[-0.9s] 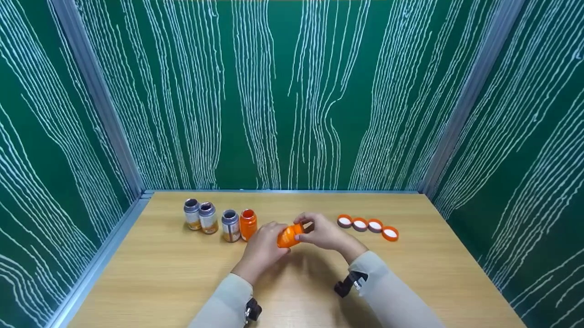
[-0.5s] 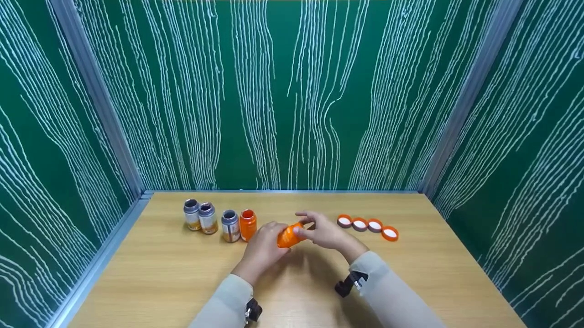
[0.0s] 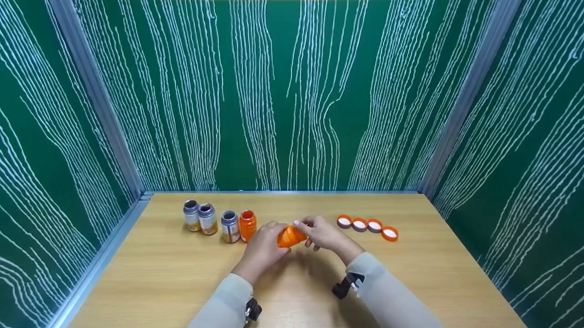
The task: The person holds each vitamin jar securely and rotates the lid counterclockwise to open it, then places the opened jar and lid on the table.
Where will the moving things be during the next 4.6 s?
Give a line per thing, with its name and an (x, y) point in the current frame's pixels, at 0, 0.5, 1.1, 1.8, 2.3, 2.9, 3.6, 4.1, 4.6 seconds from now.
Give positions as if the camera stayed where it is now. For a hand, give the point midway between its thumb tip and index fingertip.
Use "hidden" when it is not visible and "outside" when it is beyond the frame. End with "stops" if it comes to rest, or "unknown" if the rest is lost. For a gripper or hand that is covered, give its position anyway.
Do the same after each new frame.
orange vitamin jar: (285, 239) (285, 239) (285, 239) (286, 239) (284, 239) (283, 238) (285, 238) (278, 234) (274, 234)
orange jar lid: (299, 232) (298, 232) (300, 232) (299, 232) (299, 232) (298, 230) (302, 229) (323, 221) (349, 234)
left hand: (302, 237) (302, 238) (302, 238) (302, 237) (301, 236) (301, 236) (300, 237) (290, 235) (286, 236)
right hand: (305, 225) (306, 228) (308, 233) (304, 219) (305, 224) (305, 227) (308, 230) (330, 220) (360, 233)

